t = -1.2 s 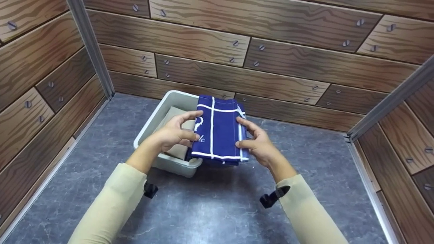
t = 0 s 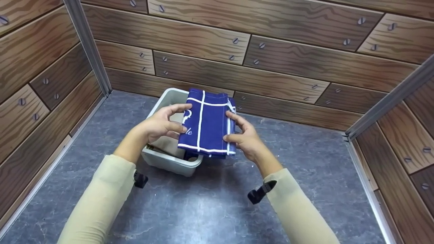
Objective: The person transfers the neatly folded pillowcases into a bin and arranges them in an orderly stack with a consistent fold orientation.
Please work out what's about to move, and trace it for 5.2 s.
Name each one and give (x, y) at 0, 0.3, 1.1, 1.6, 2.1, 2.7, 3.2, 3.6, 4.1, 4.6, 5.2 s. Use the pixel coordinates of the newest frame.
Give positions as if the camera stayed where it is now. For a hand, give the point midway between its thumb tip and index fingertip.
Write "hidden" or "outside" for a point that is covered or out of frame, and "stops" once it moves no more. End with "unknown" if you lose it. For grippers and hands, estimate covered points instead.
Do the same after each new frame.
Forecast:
folded navy pillowcase with white grid lines: (207, 123) (203, 122) (197, 121) (193, 121) (192, 122) (187, 122) (182, 123) (180, 124) (178, 125) (177, 127) (176, 130)
left hand: (196, 122) (192, 122) (186, 122) (184, 122) (182, 121) (177, 122) (175, 122) (172, 122) (172, 122) (176, 123) (177, 124)
right hand: (232, 129) (229, 128) (221, 128) (217, 128) (216, 129) (210, 128) (204, 127) (201, 127) (195, 128) stops

